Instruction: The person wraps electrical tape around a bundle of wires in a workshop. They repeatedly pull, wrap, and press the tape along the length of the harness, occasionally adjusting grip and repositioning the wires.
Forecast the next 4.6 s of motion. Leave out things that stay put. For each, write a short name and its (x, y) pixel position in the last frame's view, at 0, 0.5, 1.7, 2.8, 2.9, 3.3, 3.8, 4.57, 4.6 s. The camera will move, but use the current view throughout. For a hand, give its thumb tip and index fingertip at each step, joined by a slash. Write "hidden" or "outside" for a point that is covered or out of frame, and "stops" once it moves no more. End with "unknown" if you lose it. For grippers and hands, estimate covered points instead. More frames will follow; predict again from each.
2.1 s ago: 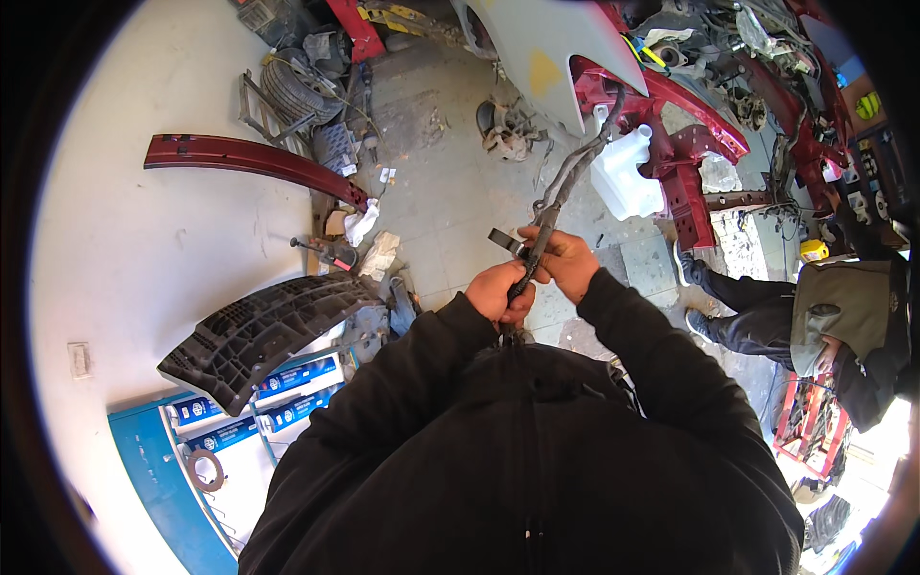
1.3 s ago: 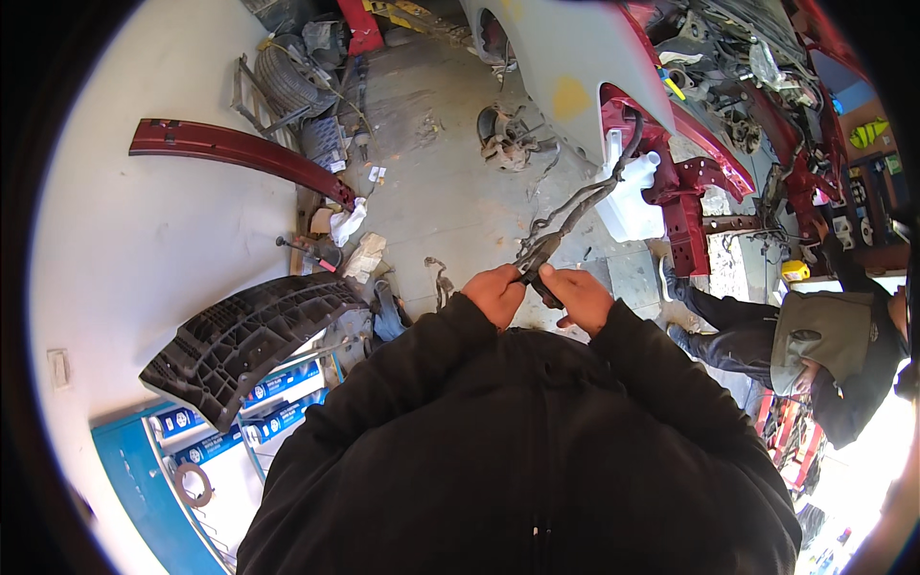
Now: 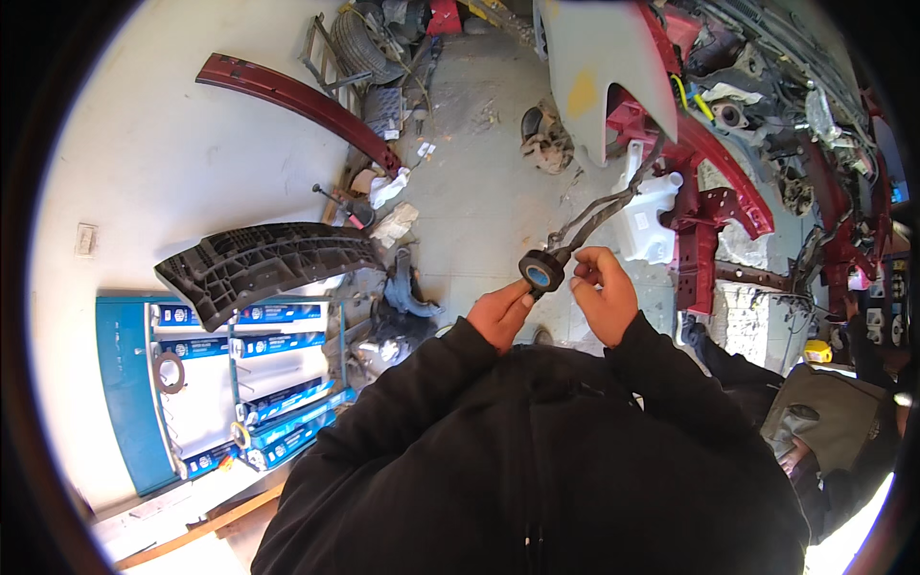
roll of black electrical tape: (540, 270) (559, 312) (527, 260) (549, 300) (536, 287) (527, 263) (543, 261) (540, 281) (538, 272)
left hand: (532, 299)/(540, 282) (538, 299)/(526, 298) (533, 292)/(542, 296) (531, 287)/(537, 308) (527, 282)/(533, 302) (536, 284)/(541, 310) (542, 300)/(539, 292) (532, 281)/(537, 301) (532, 281)/(539, 303)
right hand: (568, 280)/(569, 263) (555, 293)/(553, 316) (544, 274)/(555, 260) (547, 286)/(541, 294) (543, 283)/(537, 289) (550, 282)/(544, 273) (551, 280)/(562, 257) (549, 286)/(540, 292) (548, 286)/(538, 289)

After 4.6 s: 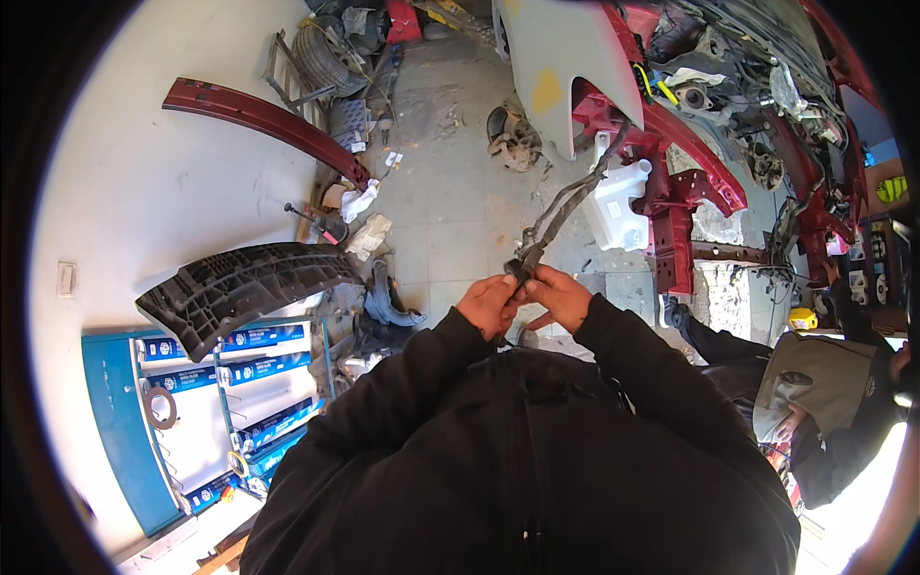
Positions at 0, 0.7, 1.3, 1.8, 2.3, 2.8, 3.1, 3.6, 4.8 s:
roll of black electrical tape: (516, 270) (519, 248) (544, 299) (509, 264) (536, 265) (531, 293) (547, 288) (575, 279) (548, 322)
black wiring harness: (565, 201) (573, 203) (569, 214) (569, 202) (574, 210) (578, 214) (580, 214) (543, 208) (533, 215)
left hand: (512, 279)/(520, 300) (526, 290)/(529, 272) (521, 290)/(511, 289) (519, 284)/(529, 300) (529, 292)/(535, 258) (527, 266)/(530, 280) (541, 278)/(531, 288) (500, 266)/(485, 264) (490, 264)/(476, 254)
right hand: (527, 283)/(518, 287) (548, 259)/(555, 251) (549, 276)/(540, 298) (533, 281)/(523, 278) (557, 279)/(552, 261) (532, 283)/(534, 301) (545, 289)/(549, 304) (555, 289)/(569, 293) (542, 333)/(541, 330)

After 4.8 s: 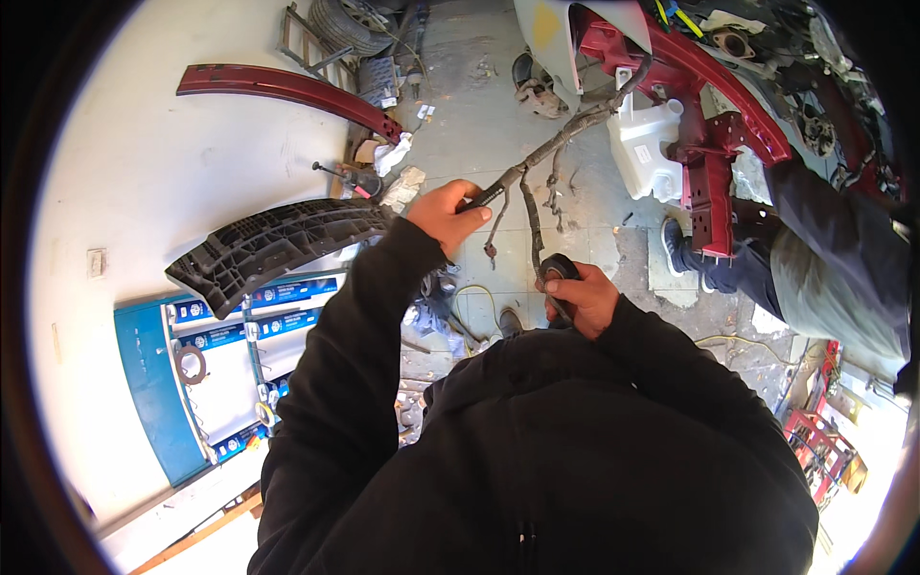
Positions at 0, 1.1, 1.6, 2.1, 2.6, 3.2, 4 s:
roll of black electrical tape: (558, 273) (585, 255) (558, 297) (595, 280) (544, 224) (530, 211) (535, 212)
black wiring harness: (539, 155) (573, 186) (563, 194) (542, 193) (530, 189) (519, 183) (497, 210)
left hand: (490, 209)/(479, 199) (538, 246)/(543, 266) (540, 221)/(543, 247) (510, 211)/(519, 237) (495, 247)/(506, 271) (449, 265)/(455, 281) (416, 321)/(431, 322)
right hand: (550, 285)/(550, 282) (560, 263)/(563, 264) (538, 309)/(547, 299) (579, 285)/(589, 281) (523, 222)/(521, 229) (515, 199)/(514, 208) (526, 196)/(525, 204)

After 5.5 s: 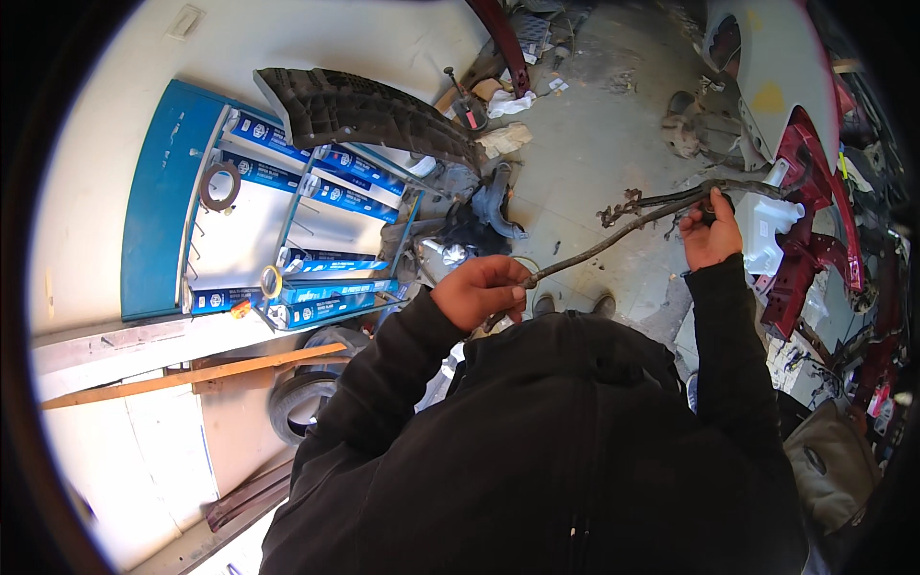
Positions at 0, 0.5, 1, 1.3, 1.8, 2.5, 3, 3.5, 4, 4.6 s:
roll of black electrical tape: (714, 208) (602, 285) (633, 307) (655, 261) (709, 302) (638, 356) (671, 343) (680, 360) (669, 360) (662, 365)
black wiring harness: (671, 206) (667, 236) (716, 277) (737, 291) (754, 284) (714, 292) (713, 288) (717, 300) (716, 307) (719, 312)
left hand: (519, 294)/(529, 286) (552, 301)/(567, 293) (596, 348)/(593, 335) (620, 377)/(617, 370) (609, 362)/(615, 376) (609, 363)/(614, 376) (593, 354)/(589, 370) (641, 372)/(643, 345) (649, 375)/(653, 367) (645, 379)/(646, 372)
right hand: (714, 189)/(711, 197) (597, 301)/(603, 286) (624, 322)/(629, 310) (648, 277)/(654, 264) (687, 321)/(695, 298) (628, 369)/(636, 356) (662, 356)/(671, 345) (664, 372)/(679, 363) (670, 371)/(674, 368) (661, 376)/(669, 373)

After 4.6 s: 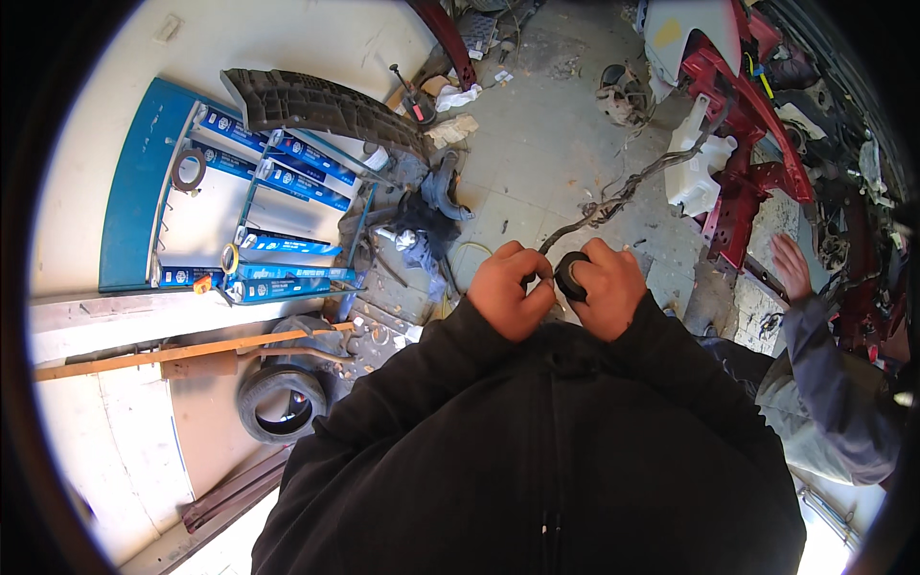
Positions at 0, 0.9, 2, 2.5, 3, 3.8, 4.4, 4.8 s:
roll of black electrical tape: (572, 276) (568, 291) (551, 305) (548, 293) (549, 282) (481, 288) (537, 285) (540, 297)
black wiring harness: (615, 203) (617, 200) (609, 210) (607, 208) (609, 202) (594, 204) (606, 202) (612, 207)
left hand: (548, 283)/(547, 275) (533, 280)/(530, 278) (534, 299)/(534, 271) (530, 290)/(529, 272) (526, 280)/(523, 284) (498, 308)/(511, 309) (504, 291)/(506, 283) (516, 283)/(513, 281)
right hand: (575, 289)/(580, 282) (561, 288)/(558, 286) (542, 270)/(548, 279) (540, 265)/(543, 276) (540, 284)/(535, 276) (507, 296)/(494, 269) (535, 317)/(532, 291) (533, 282)/(528, 298)

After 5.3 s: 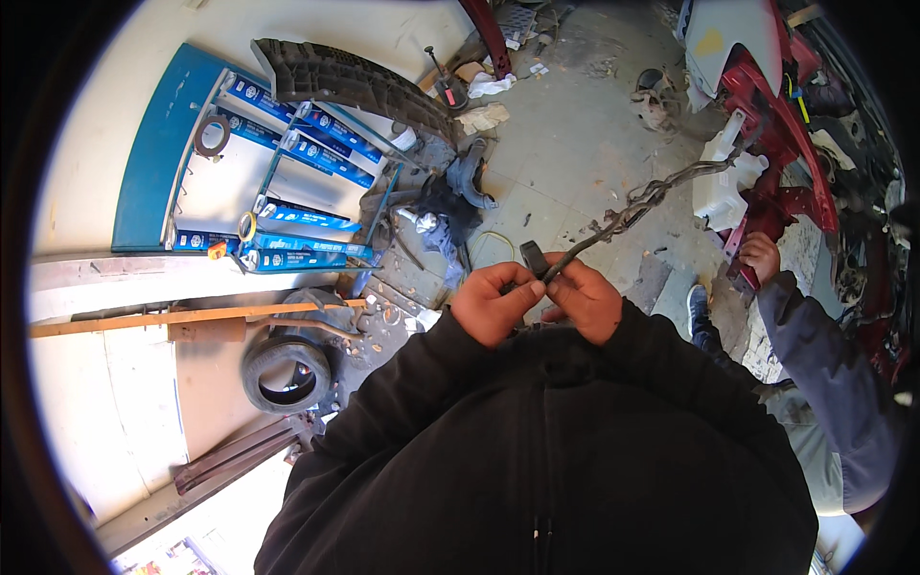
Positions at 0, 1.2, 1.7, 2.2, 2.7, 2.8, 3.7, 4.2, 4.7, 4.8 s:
roll of black electrical tape: (535, 260) (583, 296) (569, 284) (529, 273) (549, 250) (561, 251) (564, 309) (547, 268) (548, 267) (556, 270)
left hand: (535, 285)/(536, 298) (541, 278)/(529, 279) (550, 288)/(536, 299) (538, 309)/(534, 339) (533, 300)/(537, 285) (535, 300)/(541, 280) (544, 294)/(534, 292) (541, 292)/(545, 314) (549, 294)/(555, 303) (548, 294)/(550, 293)
right hand: (547, 283)/(535, 271) (566, 285)/(572, 303) (562, 294)/(565, 292) (547, 297)/(535, 273) (586, 302)/(578, 272) (584, 297)/(581, 266) (561, 291)/(552, 305) (557, 290)/(542, 274) (570, 293)/(561, 258) (582, 298)/(575, 266)

